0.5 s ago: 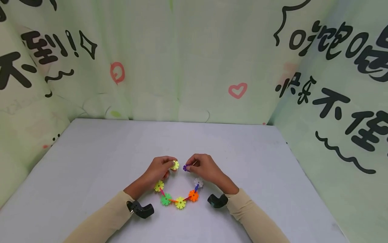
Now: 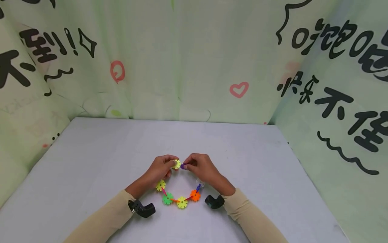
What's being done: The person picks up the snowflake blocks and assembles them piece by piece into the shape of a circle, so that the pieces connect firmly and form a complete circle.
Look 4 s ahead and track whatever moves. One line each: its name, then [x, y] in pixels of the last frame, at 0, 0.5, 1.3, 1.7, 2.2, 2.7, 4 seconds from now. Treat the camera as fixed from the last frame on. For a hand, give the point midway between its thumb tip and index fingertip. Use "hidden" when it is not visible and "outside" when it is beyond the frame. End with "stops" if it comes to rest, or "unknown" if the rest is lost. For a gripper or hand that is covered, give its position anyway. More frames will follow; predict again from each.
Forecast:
multicolored snowflake block chain: [180, 193] [181, 192] [178, 189] [175, 172] [176, 170] [177, 173] [176, 180]
purple snowflake block: [183, 166] [182, 164] [179, 161] [171, 147] [171, 145] [176, 149] [180, 159]
left hand: [183, 160] [182, 159] [178, 155] [169, 144] [168, 142] [174, 145] [180, 152]
right hand: [190, 165] [187, 165] [189, 158] [201, 146] [196, 150] [194, 153] [191, 160]

